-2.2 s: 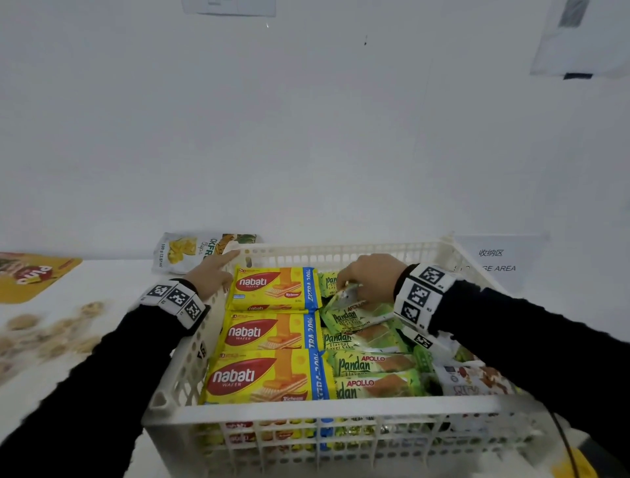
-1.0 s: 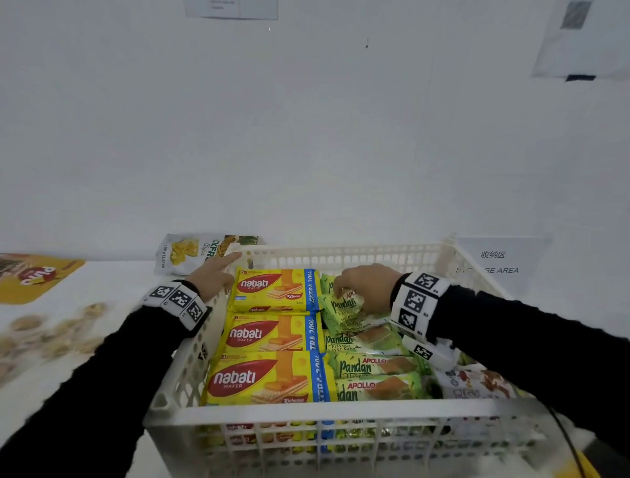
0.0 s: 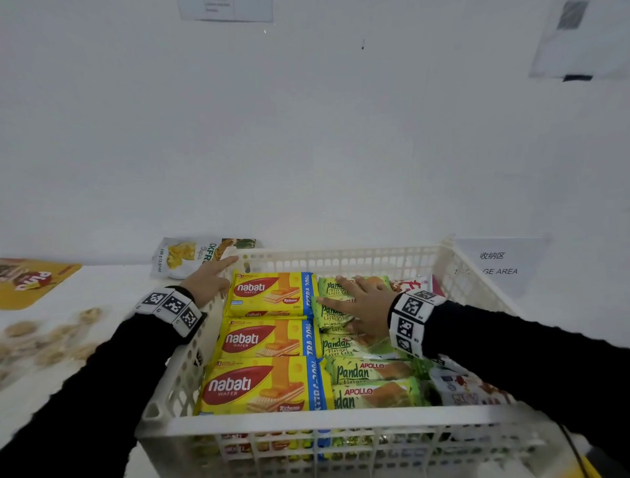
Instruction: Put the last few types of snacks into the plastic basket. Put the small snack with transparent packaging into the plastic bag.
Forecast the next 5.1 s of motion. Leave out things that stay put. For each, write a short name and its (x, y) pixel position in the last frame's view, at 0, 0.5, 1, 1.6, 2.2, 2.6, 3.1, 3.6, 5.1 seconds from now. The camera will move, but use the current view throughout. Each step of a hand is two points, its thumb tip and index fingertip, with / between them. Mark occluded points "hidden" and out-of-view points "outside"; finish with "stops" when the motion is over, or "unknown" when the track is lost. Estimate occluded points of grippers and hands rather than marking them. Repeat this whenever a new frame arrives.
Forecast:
left hand: (224, 288)/(238, 258) (224, 290)/(239, 259) (224, 290)/(237, 260) (225, 271)/(225, 261) (25, 355)/(44, 333) outside outside outside outside
right hand: (345, 328)/(318, 297) (334, 314)/(328, 285) (342, 318)/(326, 287) (346, 319)/(329, 284) (77, 330)/(89, 293) outside outside outside outside

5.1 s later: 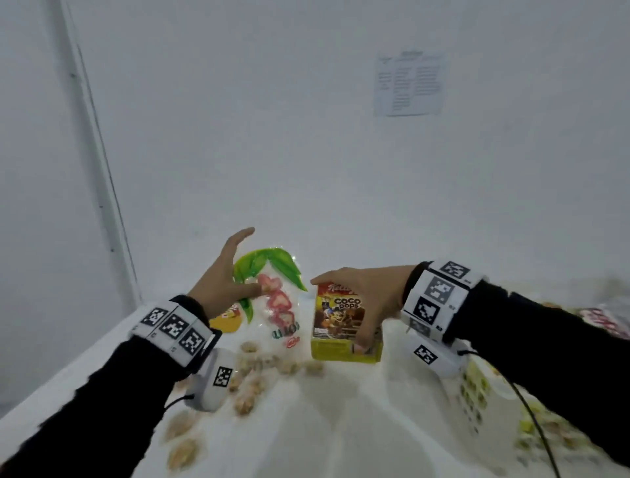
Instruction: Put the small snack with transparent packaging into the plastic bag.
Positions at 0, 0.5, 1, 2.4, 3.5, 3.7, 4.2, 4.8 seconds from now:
Coco Pops cereal box: (346, 321) (600, 306) outside (607, 327) outside outside (620, 308) (607, 307)
green-topped pouch with red hearts: (275, 296) (513, 298) (565, 315) (570, 320) outside outside outside outside
left hand: (267, 287)/(263, 232) (504, 273)/(512, 261) (555, 282)/(556, 278) (555, 290)/(570, 285) outside (629, 313)/(615, 308) outside/(592, 296) outside
right hand: (357, 342)/(317, 279) (627, 330)/(548, 263) outside/(593, 286) (589, 309)/(563, 297) outside stops

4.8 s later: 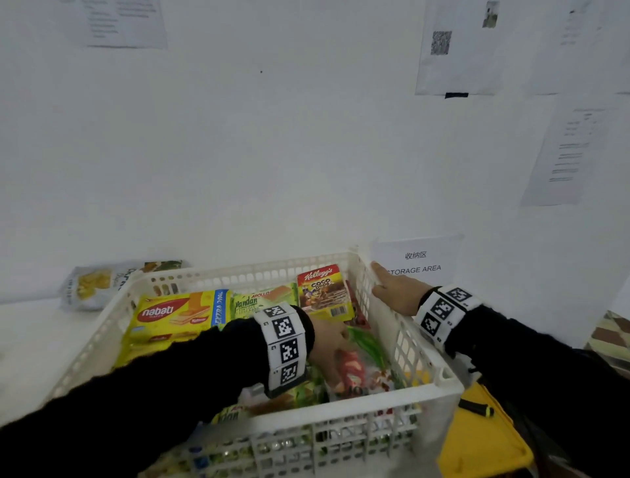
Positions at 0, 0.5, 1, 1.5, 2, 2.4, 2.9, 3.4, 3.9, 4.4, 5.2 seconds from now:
small round snack in clear wrapper: hidden hidden hidden hidden hidden hidden hidden hidden outside outside (4, 405)
small round snack in clear wrapper: hidden hidden hidden hidden outside outside outside outside outside (68, 341) (68, 341)
small round snack in clear wrapper: hidden hidden hidden hidden hidden hidden outside outside outside outside (41, 400)
left hand: (341, 384)/(356, 345) (254, 262)/(256, 240) (114, 306)/(117, 287) (128, 328)/(131, 302) (73, 337)/(87, 320) outside outside outside outside outside outside
right hand: (373, 284)/(374, 260) (330, 274)/(324, 246) (257, 343)/(243, 306) (252, 326)/(256, 297) (262, 313)/(258, 291) (42, 302)/(61, 271) outside outside outside outside/(3, 356) outside/(29, 364)

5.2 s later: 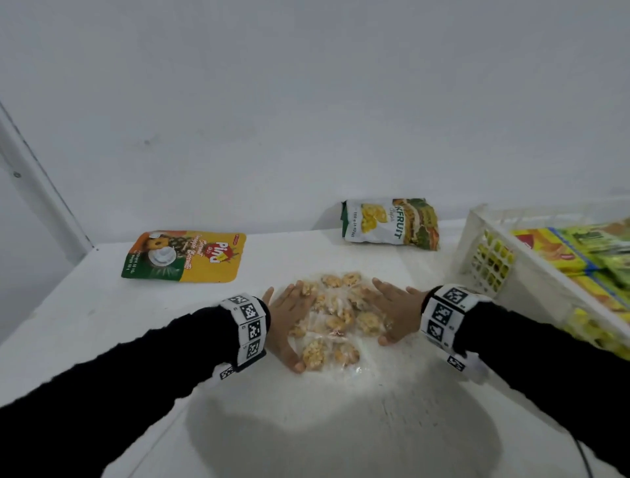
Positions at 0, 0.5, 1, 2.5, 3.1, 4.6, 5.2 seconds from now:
jackfruit chips bag: (390, 223) (390, 223) (388, 222) (185, 358) (180, 335) (111, 302) (173, 328)
clear plastic bag: hidden hidden hidden hidden hidden (225, 323) (276, 319)
small round snack in clear wrapper: (345, 355) (356, 349) stops
small round snack in clear wrapper: (314, 355) (339, 332) stops
small round snack in clear wrapper: (298, 328) (327, 305) stops
small round snack in clear wrapper: (370, 322) (399, 306) (399, 306) (399, 306) (399, 306) (399, 306) hidden
small round snack in clear wrapper: (337, 321) (357, 299) (357, 299) hidden hidden hidden hidden
left hand: (310, 376)/(315, 292) (326, 279)/(332, 241) (355, 236)/(347, 221) (159, 412)/(216, 306) (169, 374)/(200, 294) (115, 340)/(126, 271) (181, 378)/(206, 285)
right hand: (377, 342)/(364, 288) (380, 258)/(386, 231) (420, 226)/(429, 221) (242, 354)/(245, 362) (261, 342)/(243, 315) (253, 320)/(259, 331) (290, 281)/(283, 272)

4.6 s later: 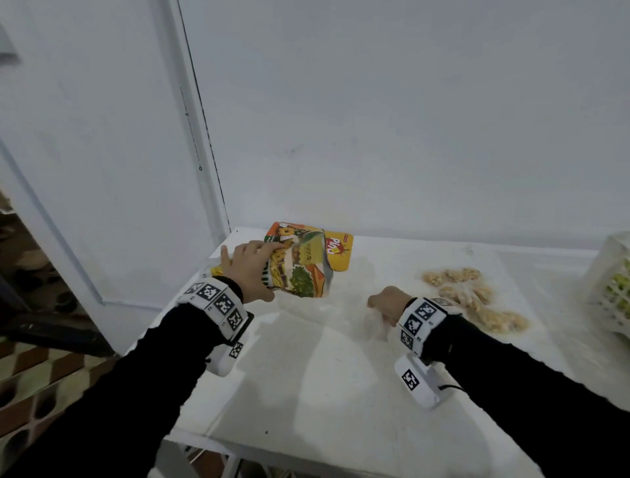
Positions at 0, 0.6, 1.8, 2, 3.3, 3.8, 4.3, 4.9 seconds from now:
jackfruit chips bag: (274, 265) (314, 294) (304, 292) stops
clear plastic bag: (349, 301) (401, 304) (418, 282) (419, 282) (439, 289) (421, 286) (423, 284) (425, 292)
small round snack in clear wrapper: (451, 331) (451, 331) (451, 331) (451, 331) (451, 331) (447, 328) (450, 245) (431, 286)
left hand: (273, 294)/(283, 245) (316, 335)/(339, 266) (429, 283)/(408, 282) (427, 294)/(418, 282) (405, 247)/(420, 242) (413, 259)/(410, 244) (416, 257)/(410, 249) (416, 258)/(420, 254)
right hand: (371, 303)/(380, 312) (419, 273)/(410, 265) (432, 266)/(445, 253) (421, 267)/(441, 253) (470, 269)/(469, 263) (447, 328)/(439, 314) (455, 235)/(445, 237) (436, 266)/(426, 261)

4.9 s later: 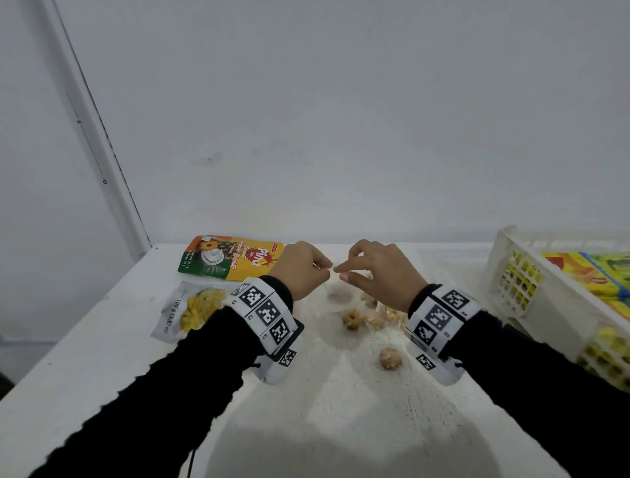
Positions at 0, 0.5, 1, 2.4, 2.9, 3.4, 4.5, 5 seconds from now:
clear plastic bag: (335, 301) (336, 291) (333, 287) (328, 288) (325, 291) (332, 283) (333, 280) (339, 295)
small round snack in clear wrapper: (391, 359) (386, 359) (348, 323) (346, 239) (336, 270) (339, 276) (342, 274) hidden
small round snack in clear wrapper: (340, 294) (332, 303) (330, 302) (329, 297) (330, 296) (331, 295) (335, 294) hidden
small round snack in clear wrapper: (391, 274) (391, 274) (391, 274) (391, 274) hidden hidden (385, 273) (344, 269)
left hand: (323, 267)/(329, 262) (322, 257)/(326, 256) (318, 266)/(321, 257) (319, 272)/(323, 259) (322, 265)/(327, 253) (318, 264)/(325, 253) (321, 259)/(326, 248) (330, 267)/(336, 256)
right hand: (342, 273)/(335, 269) (385, 368)/(372, 345) (348, 339)/(343, 312) (352, 238)/(339, 231) (341, 268)/(335, 254) (389, 316)/(373, 299) (384, 259)/(383, 266) (352, 264)/(351, 263)

